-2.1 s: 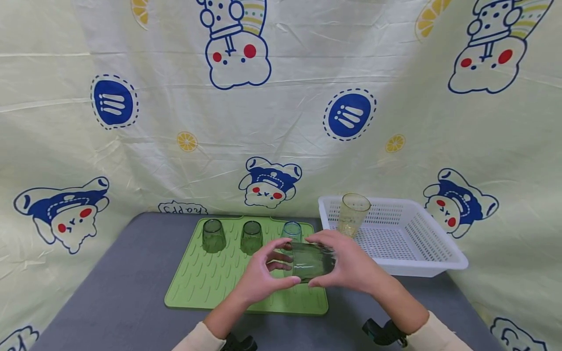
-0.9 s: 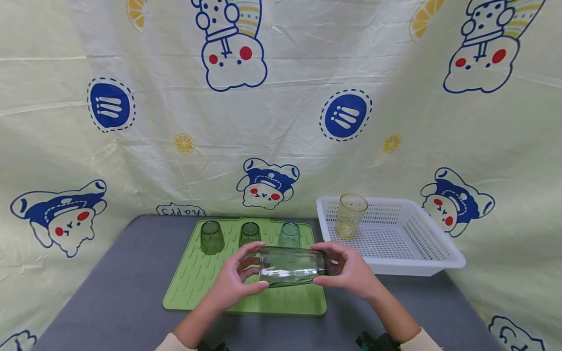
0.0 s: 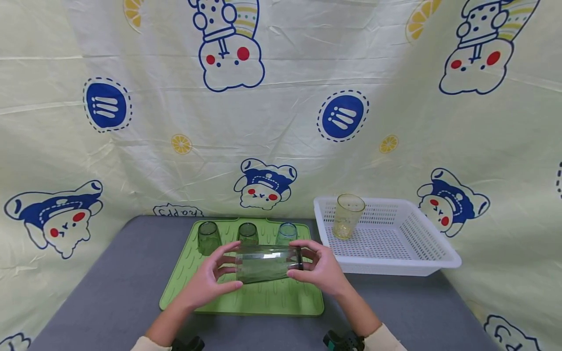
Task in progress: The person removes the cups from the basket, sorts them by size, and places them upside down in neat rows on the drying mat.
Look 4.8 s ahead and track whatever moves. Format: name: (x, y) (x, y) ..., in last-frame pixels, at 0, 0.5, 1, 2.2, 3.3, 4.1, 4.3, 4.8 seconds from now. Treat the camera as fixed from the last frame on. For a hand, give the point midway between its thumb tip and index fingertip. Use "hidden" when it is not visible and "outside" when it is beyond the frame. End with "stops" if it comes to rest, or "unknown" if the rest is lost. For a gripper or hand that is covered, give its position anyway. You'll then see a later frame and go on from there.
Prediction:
tall dark green glass: (268, 263) (258, 263) (249, 263) (235, 251) (228, 252) (222, 256) stops
left hand: (252, 259) (230, 268) (210, 274) (193, 283) (193, 284) unknown
right hand: (298, 256) (287, 254) (276, 253) (259, 239) (240, 235) (229, 239) stops

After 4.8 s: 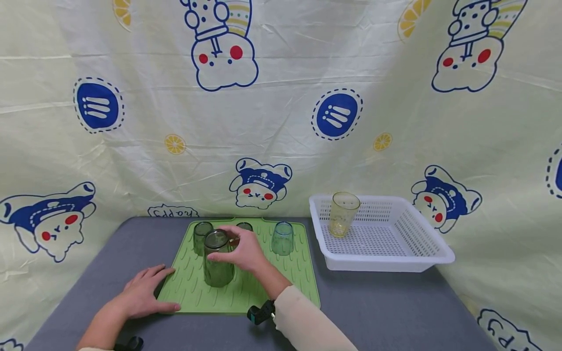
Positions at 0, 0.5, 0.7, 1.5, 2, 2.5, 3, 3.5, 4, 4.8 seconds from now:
right hand: (223, 241) (223, 241) (223, 241) (225, 241) (229, 245) (247, 251) (266, 253) (285, 255) (318, 245) (354, 216)

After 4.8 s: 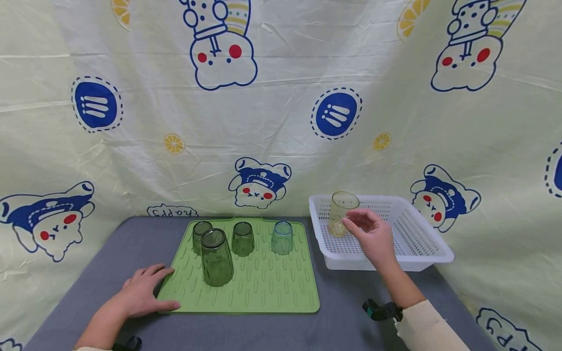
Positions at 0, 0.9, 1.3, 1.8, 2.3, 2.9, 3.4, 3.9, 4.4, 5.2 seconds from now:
tall yellow glass: (342, 214) (342, 214) (342, 214) (342, 214) (342, 214) (341, 214) (341, 213) (343, 211) (335, 214) (330, 225)
left hand: (189, 283) (189, 284) (190, 284) (197, 282) (205, 285) (221, 293) (237, 294) (256, 290) (268, 277) (281, 259)
right hand: (354, 216) (361, 196) (362, 196) (361, 199) (359, 203) (354, 207) (352, 206) (353, 202) (345, 205) (337, 218)

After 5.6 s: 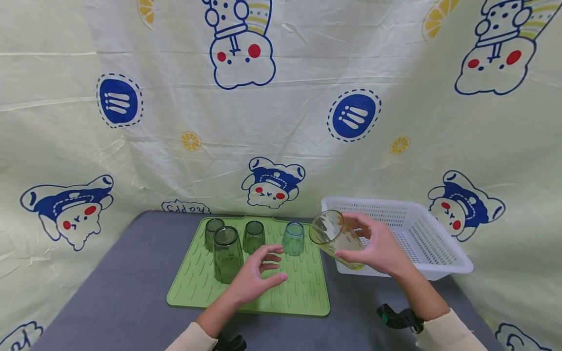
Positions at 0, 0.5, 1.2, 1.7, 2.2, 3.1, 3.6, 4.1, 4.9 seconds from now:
tall yellow glass: (337, 240) (324, 258) (308, 275) (309, 277) (310, 276) (304, 277) (300, 270) (299, 257) (298, 243)
left hand: (295, 258) (299, 261) (309, 266) (310, 270) (298, 269) (290, 271) (280, 266) (268, 274) (230, 280)
right hand: (346, 233) (330, 256) (317, 275) (316, 275) (328, 270) (334, 273) (329, 264) (328, 251) (322, 235)

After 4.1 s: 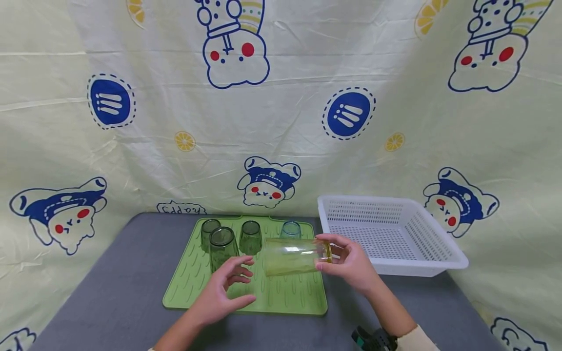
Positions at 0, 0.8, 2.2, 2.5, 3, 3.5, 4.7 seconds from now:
tall yellow glass: (296, 256) (294, 242) (294, 246) (293, 248) (290, 252) (288, 255) (287, 259)
left hand: (265, 274) (227, 281) (199, 277) (199, 278) unknown
right hand: (325, 250) (319, 234) (308, 231) (306, 233) (300, 235) (296, 237) (294, 241)

